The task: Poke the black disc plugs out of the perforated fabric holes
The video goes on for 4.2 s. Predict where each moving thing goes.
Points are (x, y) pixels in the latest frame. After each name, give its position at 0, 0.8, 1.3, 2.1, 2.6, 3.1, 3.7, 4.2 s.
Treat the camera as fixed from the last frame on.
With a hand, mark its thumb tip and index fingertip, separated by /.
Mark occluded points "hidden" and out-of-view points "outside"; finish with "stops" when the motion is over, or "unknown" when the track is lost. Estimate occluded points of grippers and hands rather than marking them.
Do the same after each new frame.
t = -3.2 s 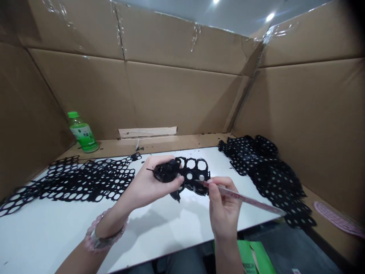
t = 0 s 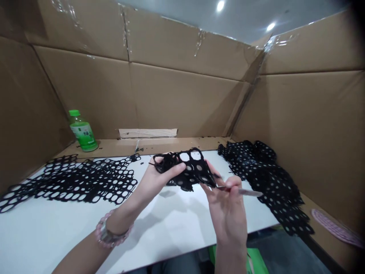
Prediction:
black perforated sheet: (187, 170) (190, 212) (185, 208) (183, 214) (185, 209) (168, 203) (178, 204) (183, 199)
long pink craft knife: (240, 191) (221, 164) (224, 178) (240, 199) (233, 185) (208, 175) (229, 199) (233, 192)
left hand: (186, 164)/(183, 165) (187, 177)/(186, 179) (187, 173)/(182, 181) (184, 171)/(183, 177) (180, 166)/(177, 174) (179, 159)/(178, 165) (192, 174)/(197, 179) (170, 155)/(170, 161)
right hand: (230, 184)/(224, 191) (197, 170)/(197, 176) (204, 176)/(202, 182) (199, 180)/(197, 185) (203, 177)/(201, 184) (188, 168)/(200, 171) (196, 173)/(213, 180) (206, 176)/(219, 181)

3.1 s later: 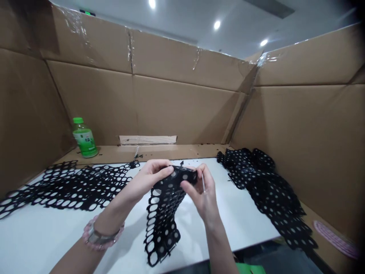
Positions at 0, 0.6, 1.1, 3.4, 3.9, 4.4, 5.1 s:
black perforated sheet: (164, 211) (174, 212) (180, 207) (184, 233) (180, 231) (190, 230) (183, 219)
long pink craft knife: (203, 183) (223, 207) (229, 200) (217, 226) (224, 231) (230, 236) (217, 218)
left hand: (176, 167)/(175, 173) (189, 181)/(193, 187) (168, 162)/(168, 168) (178, 217)/(175, 209) (179, 218)/(180, 217) (153, 176)/(157, 181) (180, 196)/(181, 195)
right hand: (184, 176)/(196, 178) (192, 181)/(209, 188) (202, 184)/(216, 189) (188, 212)/(194, 210) unknown

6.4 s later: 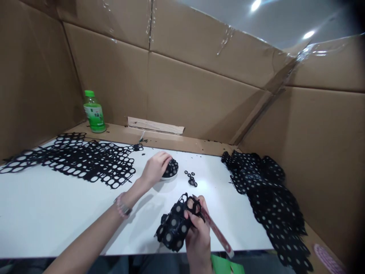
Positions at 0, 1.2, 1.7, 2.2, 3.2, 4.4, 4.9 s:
black perforated sheet: (176, 224) (172, 220) (184, 224) (180, 222) (186, 228) (180, 235) (182, 242)
long pink craft knife: (216, 230) (207, 230) (219, 230) (217, 226) (224, 231) hidden (219, 231)
left hand: (169, 158)/(171, 161) (176, 205)/(176, 198) (158, 156)/(159, 160) (160, 155)/(164, 158) (152, 159)/(153, 162) (178, 212)/(180, 215) (182, 220)/(182, 220)
right hand: (192, 212)/(195, 202) (181, 204)/(189, 205) (194, 211)/(194, 206) (186, 208)/(190, 201) (196, 214)/(202, 205) unknown

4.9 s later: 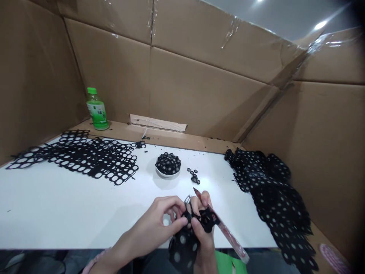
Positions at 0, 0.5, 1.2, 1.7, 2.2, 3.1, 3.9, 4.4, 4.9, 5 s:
black perforated sheet: (186, 238) (192, 232) (188, 232) (187, 235) (179, 222) (180, 222) (190, 224) (184, 220) (175, 224) (177, 225)
long pink craft knife: (224, 229) (234, 232) (226, 226) (227, 222) (208, 230) (208, 233) (222, 229) (222, 220) (216, 223) (218, 224)
left hand: (186, 217)/(185, 217) (155, 161)/(158, 163) (157, 158)/(159, 160) (184, 212)/(189, 207) (178, 200)/(175, 204) (178, 197)/(178, 204) (174, 164)/(175, 162) (179, 195)/(178, 204) (176, 194)/(176, 189) (182, 208)/(181, 205)
right hand: (196, 216)/(203, 211) (208, 216)/(212, 213) (202, 213)/(206, 208) (205, 215)/(209, 208) (190, 243)/(199, 208) (184, 206)/(196, 208) (199, 209)/(207, 209) (197, 204)/(203, 204) (185, 208)/(196, 207) (186, 208)/(198, 208)

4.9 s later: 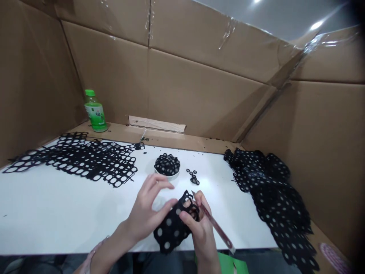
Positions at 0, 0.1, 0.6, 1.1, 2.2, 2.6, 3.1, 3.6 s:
black perforated sheet: (174, 225) (176, 227) (176, 225) (186, 225) (186, 229) (178, 232) (175, 226) (182, 226)
long pink craft knife: (215, 224) (217, 225) (214, 232) (219, 234) (221, 225) (218, 231) (209, 232) (217, 231)
small black disc plug: hidden hidden hidden hidden hidden hidden (170, 195) (167, 170)
left hand: (175, 196)/(175, 190) (180, 210)/(179, 206) (181, 208)/(184, 207) (169, 165)/(171, 167) (182, 211)/(183, 207) (179, 208)/(181, 202) (167, 186)/(167, 200) (166, 170)/(167, 173)
right hand: (184, 209)/(195, 208) (184, 209)/(197, 209) (184, 203)/(198, 211) (197, 206)/(205, 210) (193, 209)/(198, 206) (186, 211)/(199, 211) (183, 210)/(194, 212) (190, 208)/(196, 212)

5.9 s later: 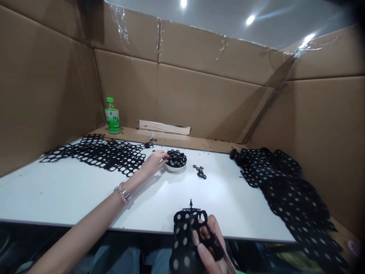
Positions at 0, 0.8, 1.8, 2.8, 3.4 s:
black perforated sheet: hidden (171, 246) (174, 233) (195, 232) (170, 203)
long pink craft knife: hidden (214, 254) (210, 255) (237, 240) hidden
left hand: (167, 159)/(169, 159) (169, 218)/(169, 224) (165, 188)/(166, 196) (192, 142)/(193, 144) (163, 181)/(158, 187)

